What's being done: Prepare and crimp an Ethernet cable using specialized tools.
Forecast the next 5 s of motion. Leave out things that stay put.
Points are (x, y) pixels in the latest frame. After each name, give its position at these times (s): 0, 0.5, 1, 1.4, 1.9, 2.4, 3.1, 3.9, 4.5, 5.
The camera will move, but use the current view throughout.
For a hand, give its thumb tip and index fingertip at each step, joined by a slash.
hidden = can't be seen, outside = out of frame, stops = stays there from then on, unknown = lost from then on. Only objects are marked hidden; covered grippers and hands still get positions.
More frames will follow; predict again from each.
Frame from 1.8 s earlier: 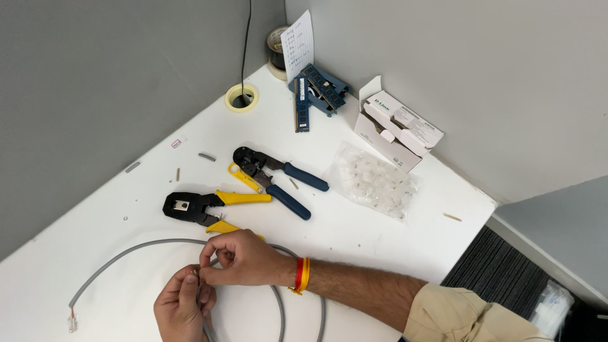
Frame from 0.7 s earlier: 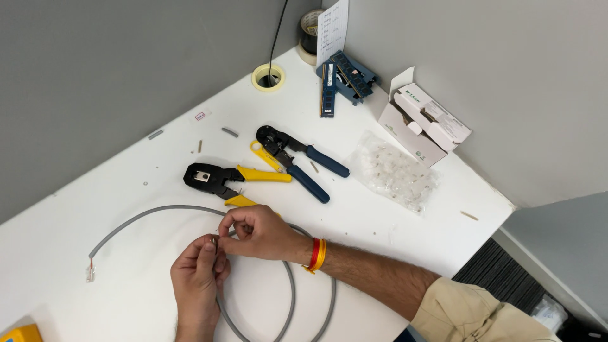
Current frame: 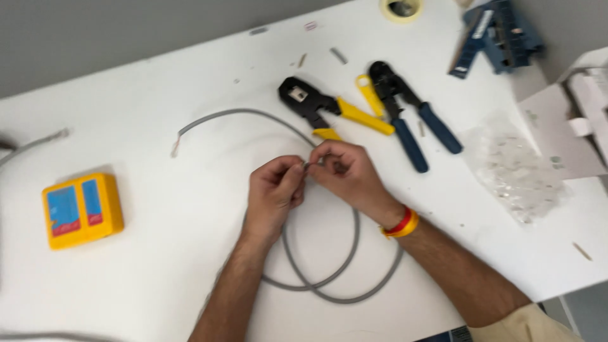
grey Ethernet cable: (357, 226) (352, 213) (352, 213) (353, 215) (352, 222) (351, 223) (349, 215) stops
right hand: (311, 172)/(313, 170) (316, 168)/(316, 167) (316, 166)/(314, 164) (316, 163)/(313, 164) (310, 172)/(308, 159) (318, 168)/(315, 166) (309, 167)/(308, 164) (310, 160)/(306, 163) (312, 158)/(308, 161) (310, 163)/(306, 161)

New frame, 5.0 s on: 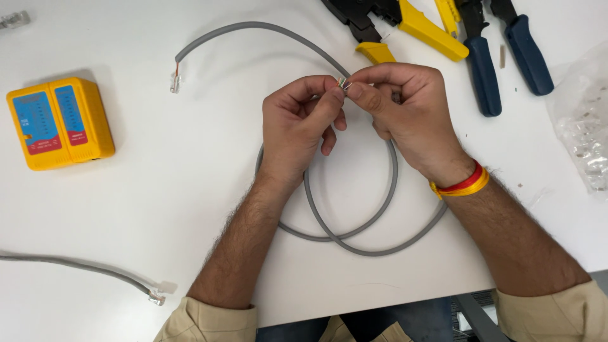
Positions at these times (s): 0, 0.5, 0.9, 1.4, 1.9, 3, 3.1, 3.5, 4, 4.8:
grey Ethernet cable: (395, 173) (395, 172) (394, 173) (395, 176) (396, 197) (391, 199) (391, 200) (394, 199) (386, 201) (382, 197)
left hand: (338, 92)/(346, 93) (331, 86)/(340, 87) (331, 88)/(340, 89) (340, 92)/(348, 91) (335, 95)/(342, 96) (322, 85)/(330, 89) (323, 84)/(332, 87) (332, 90)/(342, 91) (319, 89)/(328, 92) (312, 87)/(321, 88)
right hand: (357, 90)/(349, 86) (354, 99)/(350, 95) (350, 107)/(351, 92) (355, 94)/(355, 98) (355, 102)/(352, 95) (357, 104)/(353, 94) (355, 103)/(352, 94) (354, 103)/(354, 97) (353, 104)/(350, 97) (356, 107)/(356, 102)

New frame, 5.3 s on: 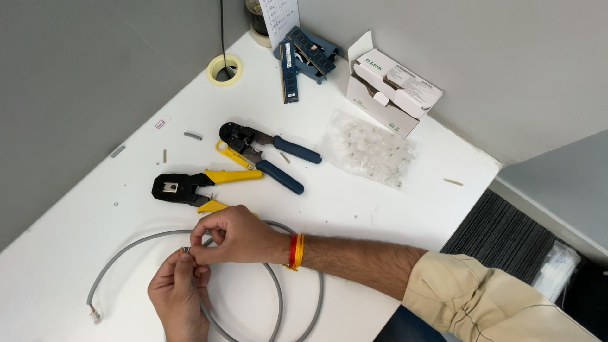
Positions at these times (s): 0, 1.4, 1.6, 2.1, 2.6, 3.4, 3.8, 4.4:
grey Ethernet cable: (279, 290) (259, 266) (257, 265) (254, 264) (255, 264) (260, 267) (256, 261) (247, 265)
left hand: (185, 253)/(195, 248) (184, 240)/(195, 238) (183, 241)/(195, 237) (182, 243)/(193, 237) (187, 243)/(195, 238) (194, 244)/(202, 245) (198, 246)/(202, 250) (207, 261)/(212, 265)
right hand: (197, 258)/(200, 252) (201, 242)/(197, 240) (200, 242)/(197, 239) (200, 238)/(198, 237) (199, 238)/(197, 238) (203, 236)/(202, 235) (204, 248)/(179, 232) (223, 256)/(209, 248)

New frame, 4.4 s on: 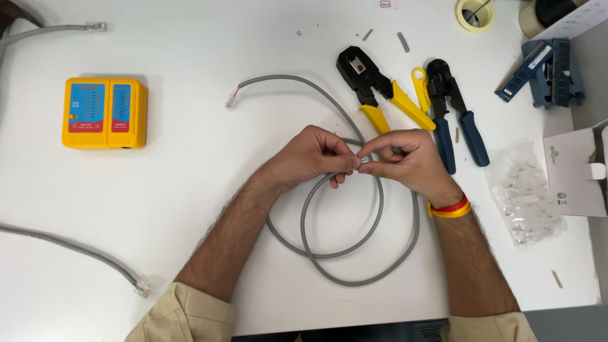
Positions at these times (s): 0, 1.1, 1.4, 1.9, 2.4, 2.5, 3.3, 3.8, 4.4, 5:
clear RJ45 connector: hidden (385, 143) (382, 141) (376, 143) (373, 142) (373, 143) (378, 141) (373, 154) (372, 158) (375, 147)
left hand: (355, 163)/(353, 169) (358, 156)/(351, 162) (358, 156)/(351, 161) (356, 152)/(350, 160) (354, 149)/(352, 155) (355, 150)/(351, 157) (358, 160)/(351, 167) (359, 168)/(351, 172) (360, 171)/(352, 174) (359, 155)/(352, 162)
right hand: (362, 170)/(361, 154) (390, 142)/(368, 127) (385, 137)/(375, 122) (379, 146)/(375, 136) (373, 148)/(371, 137) (373, 148)/(371, 137) (376, 147)/(378, 136) (379, 153)/(371, 140) (378, 152)/(368, 147) (378, 144)/(373, 141)

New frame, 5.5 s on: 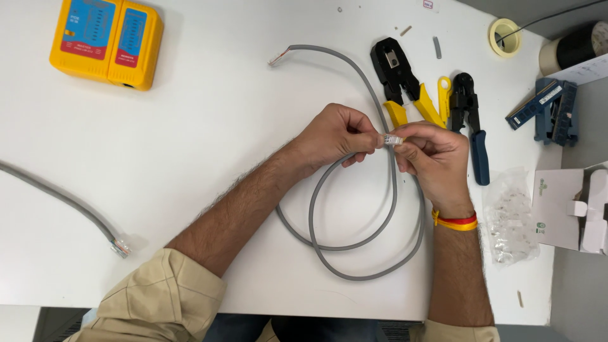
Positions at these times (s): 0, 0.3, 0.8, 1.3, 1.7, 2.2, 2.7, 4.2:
left hand: (379, 141)/(370, 147) (380, 143)/(370, 149) (380, 141)/(369, 146) (380, 144)/(371, 152) (380, 148)/(371, 156) (385, 143)/(379, 150) (377, 143)/(382, 143) (376, 126)/(376, 135)

